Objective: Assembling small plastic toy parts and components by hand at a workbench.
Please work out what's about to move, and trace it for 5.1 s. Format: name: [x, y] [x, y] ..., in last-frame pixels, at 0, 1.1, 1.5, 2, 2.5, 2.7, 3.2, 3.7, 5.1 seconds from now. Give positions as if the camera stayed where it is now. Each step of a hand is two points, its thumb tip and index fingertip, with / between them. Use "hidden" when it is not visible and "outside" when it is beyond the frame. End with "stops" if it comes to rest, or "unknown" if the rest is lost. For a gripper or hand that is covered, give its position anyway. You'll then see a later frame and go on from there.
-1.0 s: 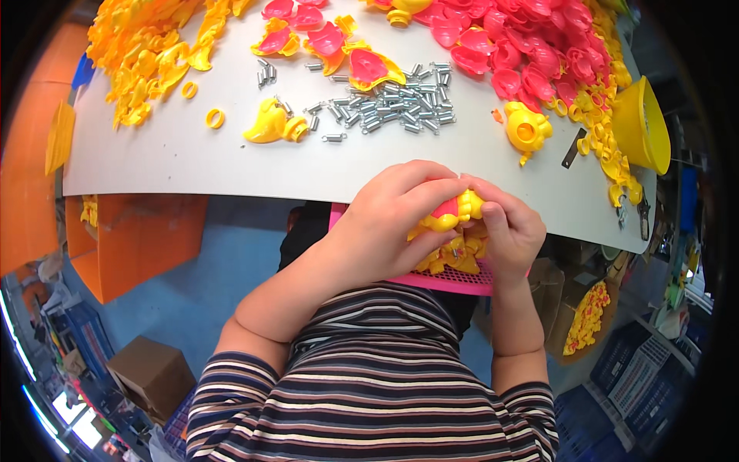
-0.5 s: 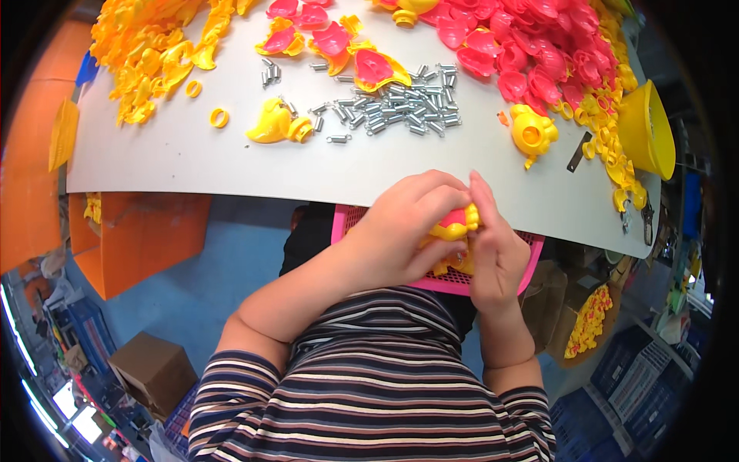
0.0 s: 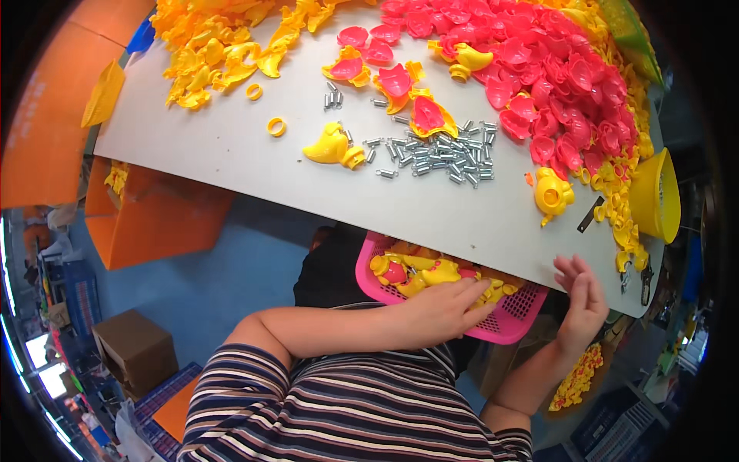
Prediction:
yellow plastic duck body half: [470, 60] [483, 72] [495, 73] [466, 205] [467, 200] [463, 200] [462, 200] [462, 200] [485, 228]
yellow plastic duck body half: [275, 54] [275, 54] [275, 54] [275, 54] [275, 54] [275, 54] [275, 54] [293, 37] [402, 178]
left hand: [464, 334]/[486, 308] [356, 246]/[353, 237] [361, 127]/[358, 123] [446, 228]/[446, 215] [432, 228]/[437, 221] [426, 227]/[432, 219] [284, 81]/[266, 70] [309, 71]/[297, 52] [457, 244]/[479, 230]
right hand: [579, 274]/[570, 253] [475, 87]/[474, 54] [490, 92]/[490, 65] [500, 212]/[502, 184] [498, 168]/[499, 159] [491, 168]/[496, 163] [505, 171]/[507, 165] [500, 171]/[508, 165] [514, 237]/[507, 233]

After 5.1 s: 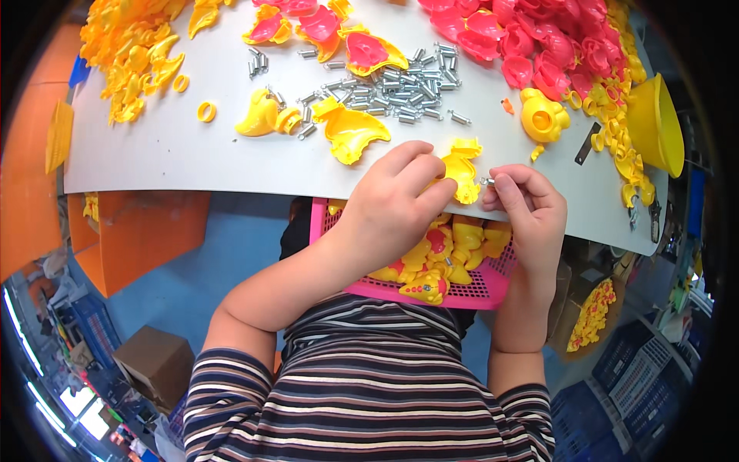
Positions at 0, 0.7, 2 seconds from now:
left hand: [432, 195]/[455, 176] [436, 213]/[459, 185] [466, 187]/[467, 174]
right hand: [500, 177]/[490, 174] [503, 190]/[498, 190] [484, 203]/[485, 195]

